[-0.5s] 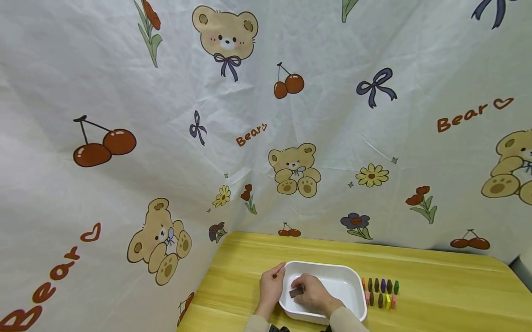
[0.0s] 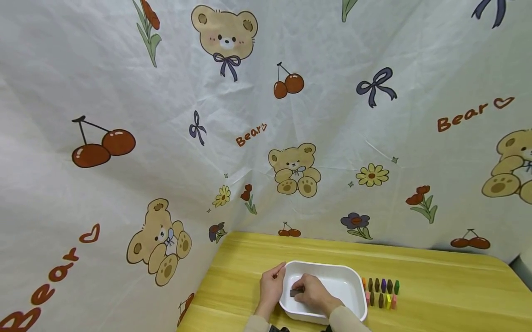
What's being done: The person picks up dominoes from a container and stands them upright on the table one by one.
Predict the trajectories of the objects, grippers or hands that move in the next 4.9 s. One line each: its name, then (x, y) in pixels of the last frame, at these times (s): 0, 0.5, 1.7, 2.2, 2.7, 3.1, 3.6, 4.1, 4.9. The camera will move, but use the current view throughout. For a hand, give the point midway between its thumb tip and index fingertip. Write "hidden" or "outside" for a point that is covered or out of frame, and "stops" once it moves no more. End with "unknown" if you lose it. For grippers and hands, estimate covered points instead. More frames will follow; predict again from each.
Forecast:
dark brown domino: (296, 292) (296, 291) (307, 282) (312, 285) (321, 288) (327, 291) (336, 293) (347, 295) (370, 303)
right hand: (298, 297) (299, 296) (309, 288) (314, 291) (320, 294) (328, 297) (335, 299) (347, 298) (371, 304)

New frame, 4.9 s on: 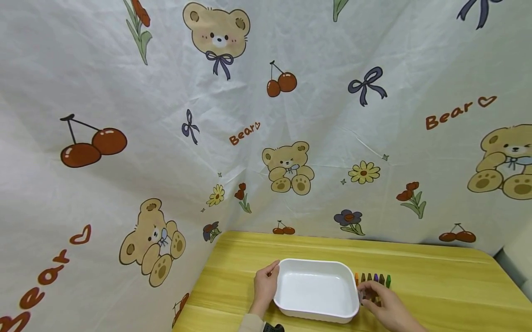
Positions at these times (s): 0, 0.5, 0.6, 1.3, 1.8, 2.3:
dark brown domino: (362, 297) (378, 304) (381, 306) (393, 308) (393, 302) (392, 297)
right hand: (364, 298) (377, 304) (380, 305) (393, 308) (397, 304) (396, 298)

